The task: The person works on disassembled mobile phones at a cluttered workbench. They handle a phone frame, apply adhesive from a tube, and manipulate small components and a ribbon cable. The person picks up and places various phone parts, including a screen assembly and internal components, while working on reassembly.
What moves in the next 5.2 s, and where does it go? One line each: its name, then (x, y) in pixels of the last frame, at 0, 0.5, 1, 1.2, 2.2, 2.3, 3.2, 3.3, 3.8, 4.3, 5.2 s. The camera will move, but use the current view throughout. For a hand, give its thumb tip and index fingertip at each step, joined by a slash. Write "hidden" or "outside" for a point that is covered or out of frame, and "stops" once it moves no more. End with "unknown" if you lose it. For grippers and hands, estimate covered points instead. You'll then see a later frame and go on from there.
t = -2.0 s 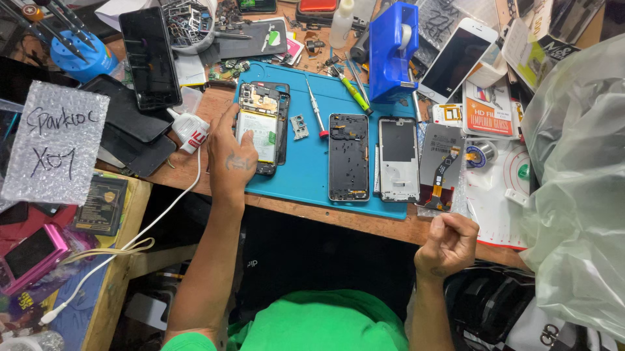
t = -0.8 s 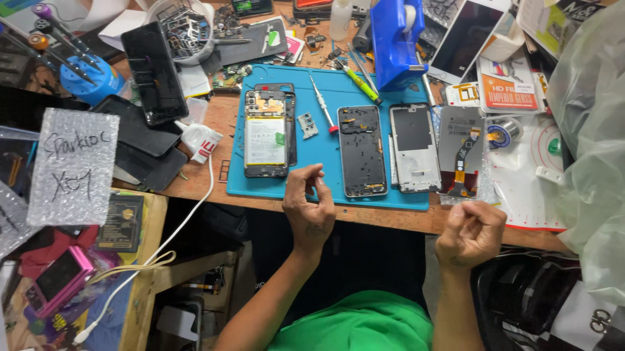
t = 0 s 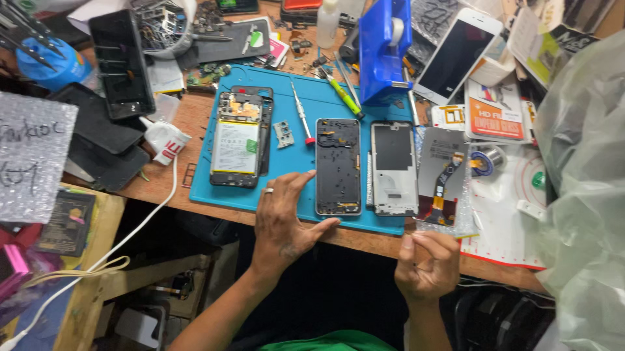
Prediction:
red-capped silver screwdriver: (302, 116) (302, 116) (293, 98) (278, 69) (282, 51) stops
dark phone back housing: (338, 167) (338, 167) (338, 167) (338, 167) (338, 167) (338, 167) (338, 167) (338, 167) (338, 167) (338, 167) (327, 155)
left hand: (339, 222)/(313, 170) (314, 147)/(314, 132) (307, 125)/(306, 121) (300, 93)/(296, 88) (314, 133)/(308, 126) (310, 147)/(305, 139) (271, 205)/(277, 195) (272, 237)/(278, 232) (314, 299)/(307, 295) (320, 207)/(300, 178) (342, 228)/(336, 212)
right hand: (410, 233)/(417, 236) (407, 234)/(416, 237) (408, 234)/(416, 237) (408, 234)/(416, 236) (409, 232)/(417, 234) (408, 231)/(416, 234) (406, 232)/(416, 233) (404, 233)/(413, 233) (399, 229)/(410, 226) (387, 221)/(416, 188) (365, 209)/(411, 165)

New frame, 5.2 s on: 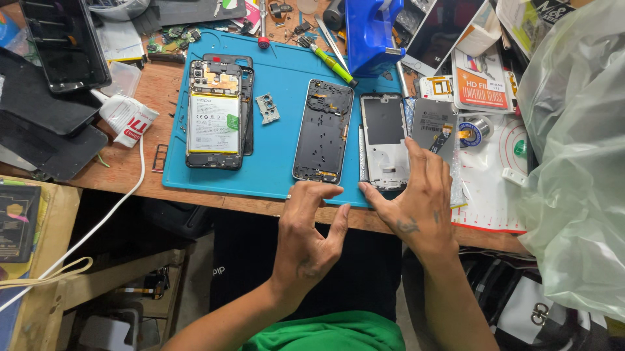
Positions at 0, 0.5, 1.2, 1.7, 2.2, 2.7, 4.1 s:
dark phone back housing: (323, 132) (312, 132) (312, 132) (312, 132) (317, 129) (308, 117) (307, 118)
silver and black phone frame: (385, 142) (385, 142) (378, 135) (393, 133) (399, 142) (394, 161) (355, 196)
left hand: (346, 209)/(338, 194) (285, 192)/(280, 199) (159, 121)/(99, 92) (265, 161)/(231, 127) (331, 186)/(297, 133) (315, 171)/(282, 122) (289, 206)/(285, 176)
right hand: (363, 188)/(410, 139) (353, 191)/(400, 143) (347, 193)/(393, 138) (378, 172)/(421, 126) (395, 185)/(436, 130) (401, 213)/(437, 150) (402, 230)/(376, 169)

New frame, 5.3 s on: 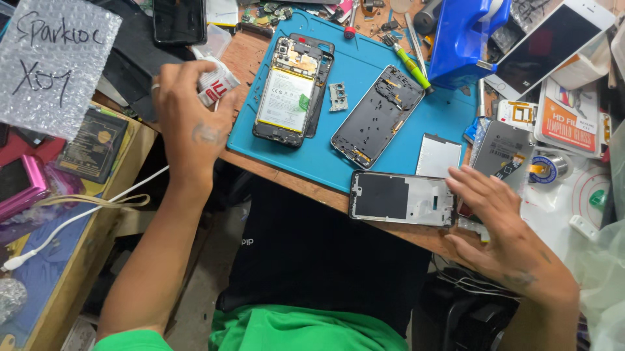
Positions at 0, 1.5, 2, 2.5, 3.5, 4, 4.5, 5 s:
white adhesive tube: (217, 83) (400, 266) (394, 259) (378, 239) (385, 242) (393, 242) (442, 238) (466, 241)
small white tube cap: (197, 54) hidden hidden (351, 236) (348, 239) (339, 224) (325, 185) (314, 153)
left hand: (230, 94)/(211, 69) (378, 263)/(392, 258) (373, 255)/(371, 251) (365, 251)/(356, 221) (363, 241)/(359, 226) (354, 227)/(352, 213) (325, 164)/(329, 154) (366, 217)/(355, 173)
right hand: (448, 240)/(449, 179) (402, 275)/(376, 247) (387, 272)/(376, 239) (370, 252)/(374, 222) (376, 253)/(382, 229) (390, 251)/(393, 225) (441, 246)/(444, 222) (467, 250)/(468, 225)

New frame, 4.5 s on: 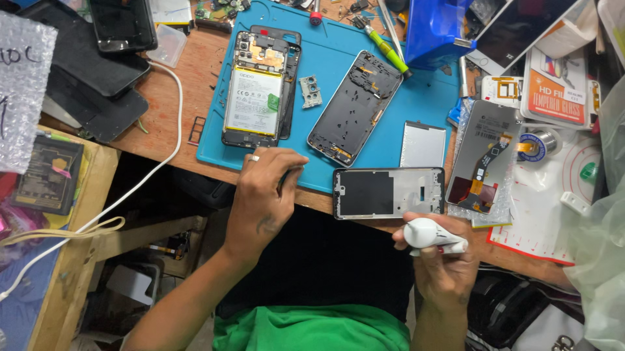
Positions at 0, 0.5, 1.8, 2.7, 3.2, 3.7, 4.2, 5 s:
silver and black phone frame: (389, 193) (389, 193) (414, 235) (402, 214) (395, 226) (377, 219) (375, 204) (379, 199)
white adhesive tube: (432, 236) (458, 235) (512, 252) (509, 249) (505, 248) (519, 240) (514, 216) (463, 190)
small white tube cap: (308, 190) (295, 154) stops
left hand: (301, 170)/(304, 161) (350, 224)/(334, 178) (381, 281)/(365, 230) (369, 250)/(359, 183) (363, 263)/(351, 191) (343, 255)/(330, 183) (345, 243)/(325, 173) (345, 236)/(328, 170)
right hand: (430, 246)/(433, 219) (458, 246)/(458, 218) (522, 267)/(508, 238) (517, 262)/(504, 238) (515, 260)/(500, 233) (539, 255)/(522, 225) (536, 234)/(516, 210) (456, 198)/(480, 170)

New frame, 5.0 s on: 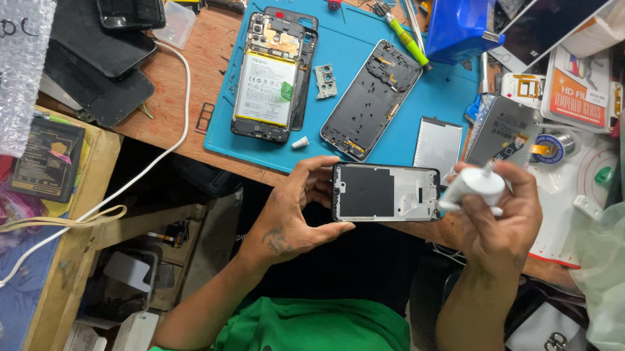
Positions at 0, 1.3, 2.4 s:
silver and black phone frame: (387, 193) (394, 187) (392, 169)
white adhesive tube: (475, 187) (474, 113) (514, 164)
left hand: (351, 231)/(336, 160) (355, 224)/(342, 155) (354, 208)/(336, 159)
right hand: (467, 195)/(494, 168) (468, 120)/(495, 103) (503, 171)/(542, 155)

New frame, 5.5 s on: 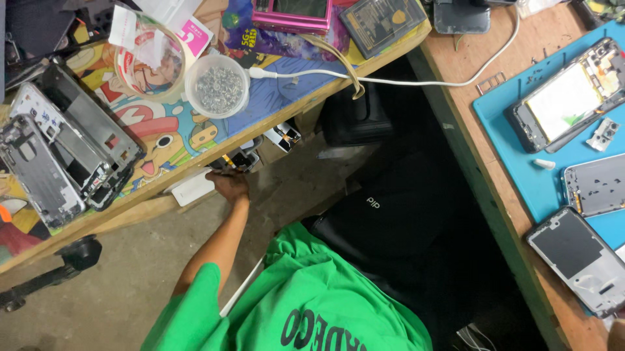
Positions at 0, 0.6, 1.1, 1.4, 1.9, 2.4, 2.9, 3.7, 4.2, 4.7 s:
cracked screen with ribbon cable: (282, 136) (282, 136) (282, 135) (303, 168) (374, 196) (400, 212) (386, 215) (272, 152) (295, 132) (297, 131)
left hand: (231, 163)/(216, 166) (280, 156)/(269, 159) (287, 138)/(276, 134) (301, 193)/(294, 197) (357, 227)/(349, 223) (382, 244)/(377, 239) (346, 192)/(355, 191) (282, 172)/(280, 162) (296, 125)/(290, 130) (308, 137)/(295, 128)

